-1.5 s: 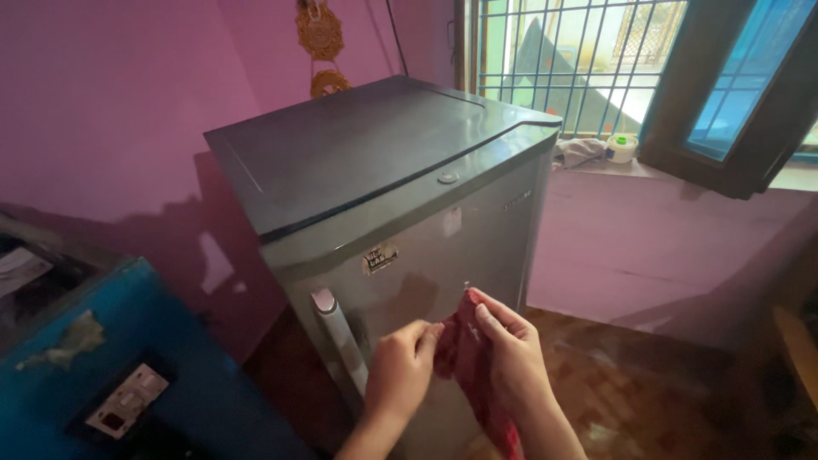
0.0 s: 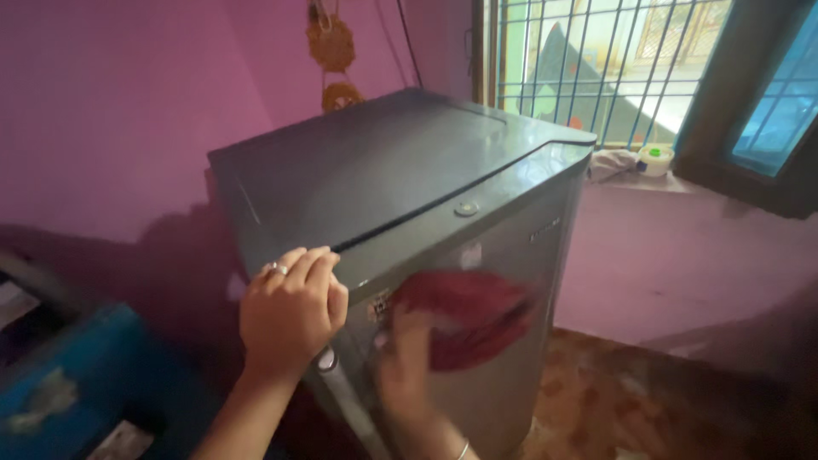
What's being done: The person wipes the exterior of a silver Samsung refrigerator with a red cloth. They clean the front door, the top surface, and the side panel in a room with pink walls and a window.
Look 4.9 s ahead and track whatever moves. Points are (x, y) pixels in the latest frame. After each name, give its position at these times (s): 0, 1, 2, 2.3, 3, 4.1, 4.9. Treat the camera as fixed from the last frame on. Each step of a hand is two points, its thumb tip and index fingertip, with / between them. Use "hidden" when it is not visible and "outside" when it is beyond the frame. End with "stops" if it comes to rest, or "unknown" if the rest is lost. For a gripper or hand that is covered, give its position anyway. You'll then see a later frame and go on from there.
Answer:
red cloth: (463, 317) (501, 428) (432, 368) (422, 364) (390, 365) (474, 370) (490, 379)
left hand: (328, 277)/(331, 260) (454, 398)/(447, 366) (367, 256)/(349, 236) (360, 263)/(347, 273) (353, 261)/(348, 263) (446, 251)/(438, 228) (445, 251)/(448, 232)
right hand: (388, 346)/(399, 315) (563, 423)/(527, 426) (377, 364)/(399, 335) (442, 295)/(456, 282) (404, 311)/(413, 303) (493, 329)/(497, 315) (470, 334)/(469, 281)

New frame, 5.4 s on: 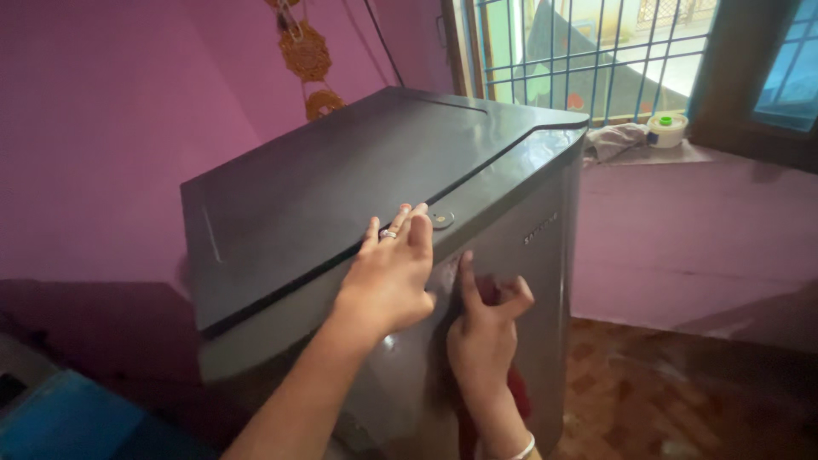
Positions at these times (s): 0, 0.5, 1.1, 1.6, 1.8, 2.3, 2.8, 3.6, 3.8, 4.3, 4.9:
red cloth: (498, 377) (497, 392) (497, 395) (488, 391) (491, 401) (486, 392) (493, 392) (494, 399) (500, 395) (506, 393) (459, 403)
left hand: (420, 287)/(420, 227) (419, 288)/(418, 223) (428, 283)/(418, 222) (431, 273)/(418, 218) (428, 274)/(419, 223) (431, 278)/(423, 225) (424, 287)/(421, 221) (418, 272)/(418, 214) (414, 276)/(418, 219) (417, 278)/(421, 220) (434, 274)/(426, 215)
right hand: (470, 320)/(462, 265) (461, 342)/(456, 282) (450, 330)/(453, 274) (452, 328)/(451, 271) (448, 328)/(449, 269) (451, 320)/(449, 264) (451, 318)/(451, 263) (441, 329)/(441, 275) (457, 322)/(453, 265) (461, 321)/(451, 267) (462, 337)/(462, 287)

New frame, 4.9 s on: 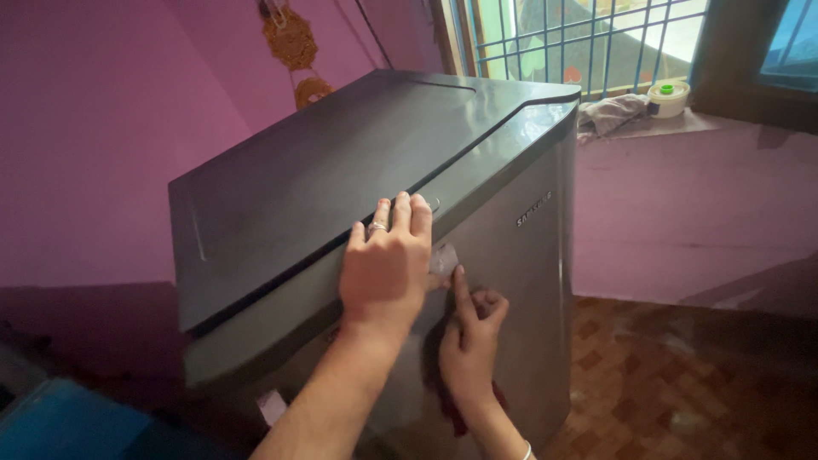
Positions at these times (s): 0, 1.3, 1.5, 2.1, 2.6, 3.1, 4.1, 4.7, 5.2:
red cloth: (460, 390) (481, 335) (490, 334) (483, 333) (481, 339) (489, 360) (448, 453) outside outside
left hand: (428, 259)/(415, 198) (431, 228)/(424, 212) (437, 222)/(430, 205) (425, 212)/(420, 198) (429, 254)/(430, 203) (382, 261)/(377, 211) (437, 375)/(407, 286) outside outside
right hand: (461, 322)/(459, 271) (477, 283)/(498, 269) (477, 290)/(487, 281) (470, 299)/(483, 298) (513, 279)/(517, 261) (413, 362)/(391, 346) (478, 375)/(457, 340) (607, 409)/(594, 385) (525, 424)/(505, 405)

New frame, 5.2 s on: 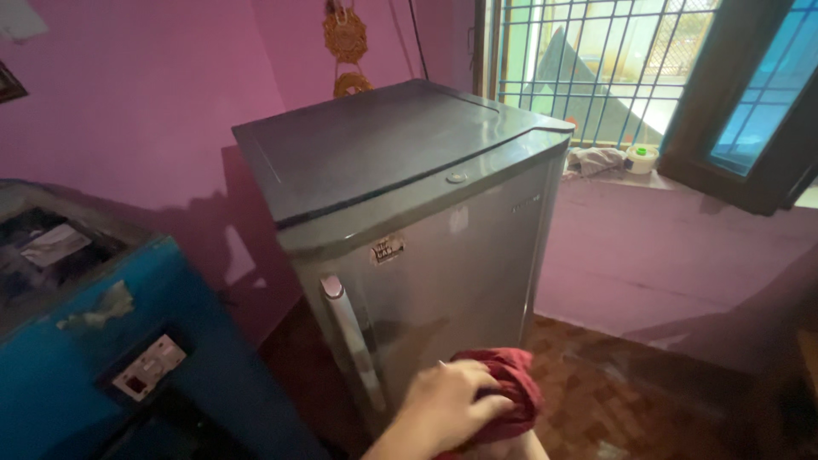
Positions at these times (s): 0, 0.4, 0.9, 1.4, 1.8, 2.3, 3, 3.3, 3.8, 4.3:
red cloth: (498, 390) (517, 236) (455, 269) (434, 265) (457, 257) (446, 268) (457, 234) (496, 177) (520, 182) (421, 219)
left hand: (505, 397)/(498, 383) (415, 218)/(396, 193) (409, 214)/(378, 189) (414, 234)/(380, 188) (410, 224)/(381, 193) (410, 220)/(380, 193) (402, 223)/(384, 197) (400, 232)/(384, 203) (417, 236)/(396, 203) (416, 188)/(415, 193)
right hand: (487, 348)/(474, 338) (481, 253)/(514, 217) (425, 287)/(444, 242) (435, 271)/(452, 237) (453, 260)/(475, 219) (431, 289)/(434, 245) (419, 238)/(448, 216) (487, 173)/(488, 168) (501, 186)/(504, 187) (421, 217)/(418, 187)

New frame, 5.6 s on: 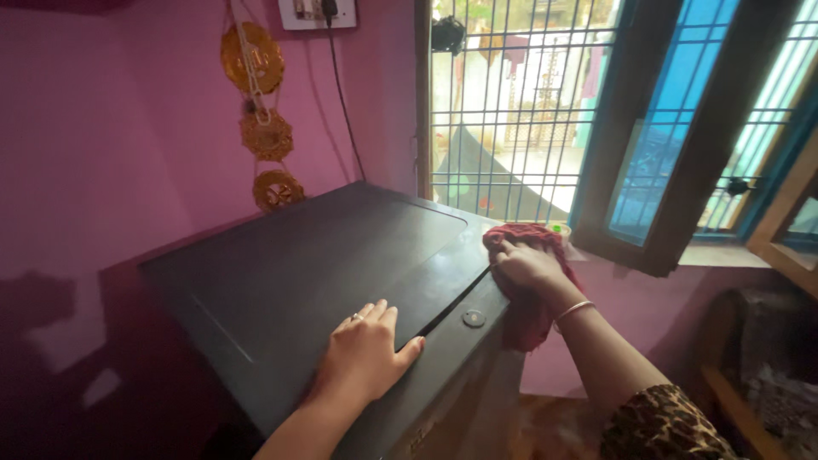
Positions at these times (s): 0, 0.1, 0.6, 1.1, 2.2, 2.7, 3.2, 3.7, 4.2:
red cloth: (527, 266) (521, 270) (459, 340) (494, 279) (494, 285) (482, 294) (495, 242) (495, 230) (376, 314)
left hand: (418, 341)/(389, 307) (420, 339)/(388, 313) (433, 350)/(395, 292) (428, 358)/(400, 311) (445, 347)/(404, 314) (436, 356)/(406, 325) (426, 352)/(398, 313) (431, 336)/(400, 313) (426, 337)/(418, 290)
right hand: (498, 253)/(501, 241) (491, 263)/(491, 247) (418, 374)/(408, 346) (466, 280)/(454, 265) (467, 310)/(448, 298) (457, 308)/(446, 297) (467, 244)/(464, 240) (451, 242)/(447, 228) (388, 331)/(371, 301)

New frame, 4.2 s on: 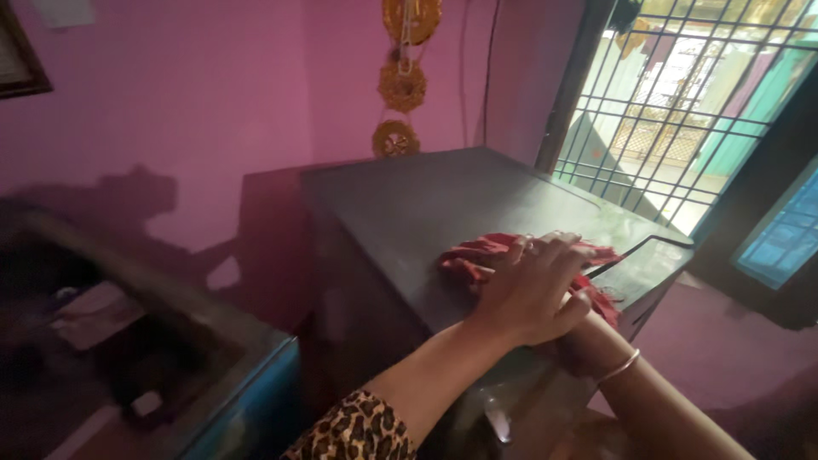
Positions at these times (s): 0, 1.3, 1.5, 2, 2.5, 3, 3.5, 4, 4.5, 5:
red cloth: (511, 266) (410, 241) (434, 258) (489, 338) (514, 264) (516, 231) (557, 212) (504, 202) (457, 179) (446, 180)
left hand: (580, 292)/(582, 248) (418, 232)/(394, 206) (458, 258)/(435, 226) (582, 346)/(557, 287) (579, 278)/(578, 252) (553, 219)/(535, 203) (520, 220)/(506, 191) (510, 213)/(490, 189) (458, 183)/(440, 167) (460, 186)/(441, 171)
right hand: (522, 284)/(506, 255) (600, 243)/(604, 246) (611, 239)/(607, 246) (624, 246)/(614, 254) (577, 284)/(598, 249) (588, 254)/(576, 236) (616, 230)/(593, 204) (530, 208)/(506, 196) (472, 178)/(456, 172) (456, 184)/(440, 175)

